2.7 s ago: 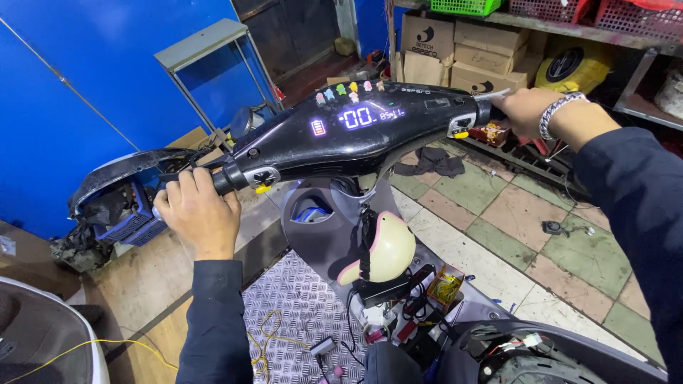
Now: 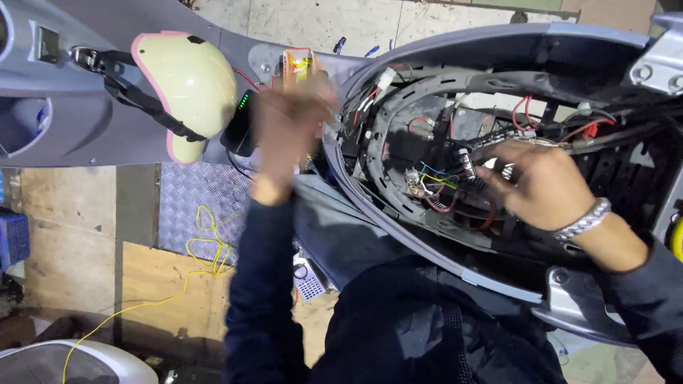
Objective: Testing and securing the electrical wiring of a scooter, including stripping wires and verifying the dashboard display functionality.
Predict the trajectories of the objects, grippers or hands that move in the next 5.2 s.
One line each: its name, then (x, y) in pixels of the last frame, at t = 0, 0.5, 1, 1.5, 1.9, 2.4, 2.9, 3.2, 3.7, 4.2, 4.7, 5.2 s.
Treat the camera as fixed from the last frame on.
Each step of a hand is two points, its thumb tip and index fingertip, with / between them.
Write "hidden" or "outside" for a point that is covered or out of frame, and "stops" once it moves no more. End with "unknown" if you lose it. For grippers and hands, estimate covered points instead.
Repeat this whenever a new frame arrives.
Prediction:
bundle of thin multicolored wires: (443, 176) (431, 181) (430, 182) (434, 186) (434, 184) (431, 184) (431, 181) (429, 181) (428, 181) (430, 174) stops
left hand: (293, 115)/(296, 108) (414, 186)/(414, 167) (422, 184)/(417, 175) (429, 180)/(432, 173) (423, 179)/(422, 173) (421, 174)/(418, 169) (427, 163)/(425, 147) (429, 176)/(428, 150) (426, 171)/(423, 149) (430, 160)/(434, 139) (425, 162)/(425, 137) (425, 168)/(422, 141)
right hand: (480, 172)/(478, 158) (454, 197)/(455, 185) (447, 191)/(449, 184) (441, 188)/(442, 183) (444, 193)/(447, 185) (448, 192)/(449, 185) (444, 193)/(448, 185) (433, 180)/(435, 167) (434, 176)/(440, 170) (423, 178)/(430, 171) (429, 172)/(434, 173) (431, 172)/(433, 174)

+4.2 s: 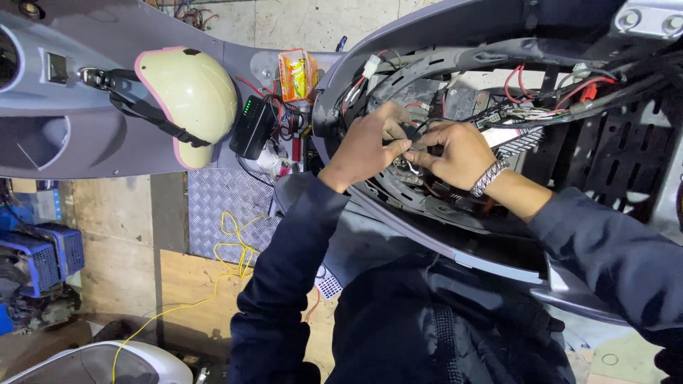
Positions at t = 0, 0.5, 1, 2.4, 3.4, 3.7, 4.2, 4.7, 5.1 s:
left hand: (408, 139)/(410, 116) (407, 142)/(406, 117) (407, 148)/(403, 122) (407, 137)/(411, 111) (411, 141)/(412, 134) (398, 137)/(399, 134) (389, 146)/(387, 142) (378, 139)/(377, 142) (381, 136)/(379, 137)
right hand: (405, 158)/(413, 151) (411, 151)/(417, 153) (413, 152)/(417, 154) (420, 147)/(425, 139) (423, 141)/(431, 136) (423, 142)/(431, 137) (425, 138)/(429, 134) (437, 150)/(438, 145) (431, 165)/(432, 151)

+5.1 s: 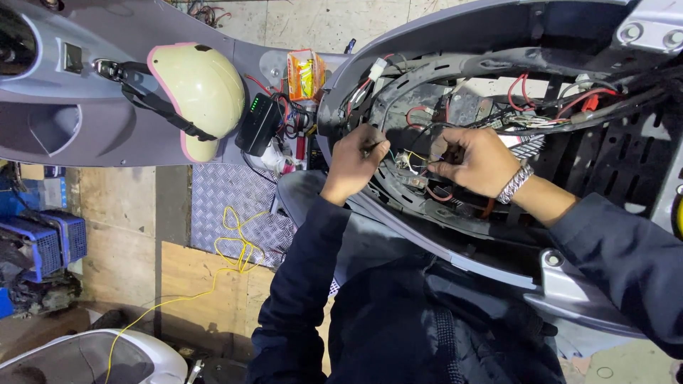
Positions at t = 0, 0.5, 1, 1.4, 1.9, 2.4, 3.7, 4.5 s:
left hand: (384, 138)/(382, 139) (408, 153)/(406, 146) (415, 167)/(413, 164) (415, 170)/(413, 164) (411, 175)/(412, 166) (420, 171)/(419, 162) (396, 177)/(386, 170) (399, 160)/(404, 154)

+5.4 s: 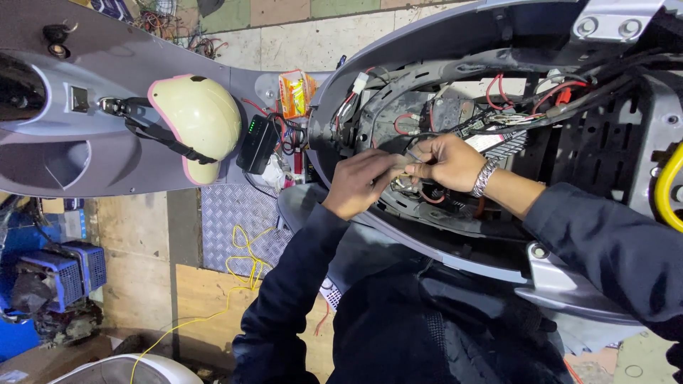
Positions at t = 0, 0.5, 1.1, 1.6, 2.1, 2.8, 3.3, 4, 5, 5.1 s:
left hand: (396, 169)/(403, 155) (403, 159)/(400, 141) (402, 156)/(402, 145) (399, 158)/(398, 150) (395, 163)/(402, 158) (392, 161)/(401, 157) (398, 153)/(394, 165) (403, 157)/(399, 156) (391, 165)/(395, 177) (391, 166)/(395, 175)

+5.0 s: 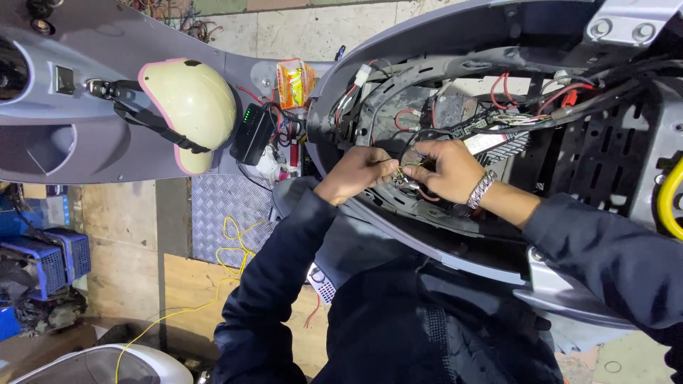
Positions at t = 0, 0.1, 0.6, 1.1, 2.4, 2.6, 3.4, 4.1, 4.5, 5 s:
bundle of thin multicolored wires: (402, 169) (403, 169) (404, 171) (403, 172) (394, 173) (393, 171) (393, 169) (403, 177) (413, 174) (417, 170)
left hand: (393, 161)/(396, 173) (393, 162)/(397, 171) (398, 167)/(399, 168) (398, 171)/(396, 166) (369, 176)/(367, 170) (367, 172)/(364, 170) (368, 168)/(366, 163) (398, 183)/(395, 175) (408, 177)/(416, 173) (411, 167)/(411, 160)
right hand: (408, 169)/(407, 162) (408, 168)/(409, 160) (407, 169)/(409, 150) (405, 173)/(407, 155) (409, 162)/(420, 160) (406, 166)/(410, 155) (412, 153)/(411, 157) (415, 174)/(413, 169) (413, 177)/(411, 168) (414, 177)/(417, 173)

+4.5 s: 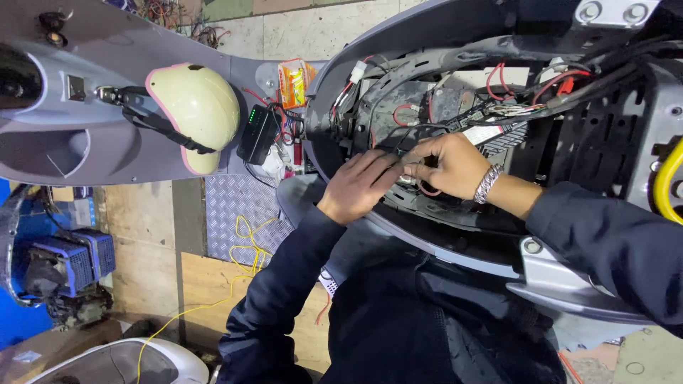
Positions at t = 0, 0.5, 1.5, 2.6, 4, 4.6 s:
left hand: (398, 171)/(405, 166) (401, 160)/(401, 153) (399, 165)/(405, 149) (408, 163)/(404, 144) (402, 160)/(395, 158) (391, 160)/(395, 151)

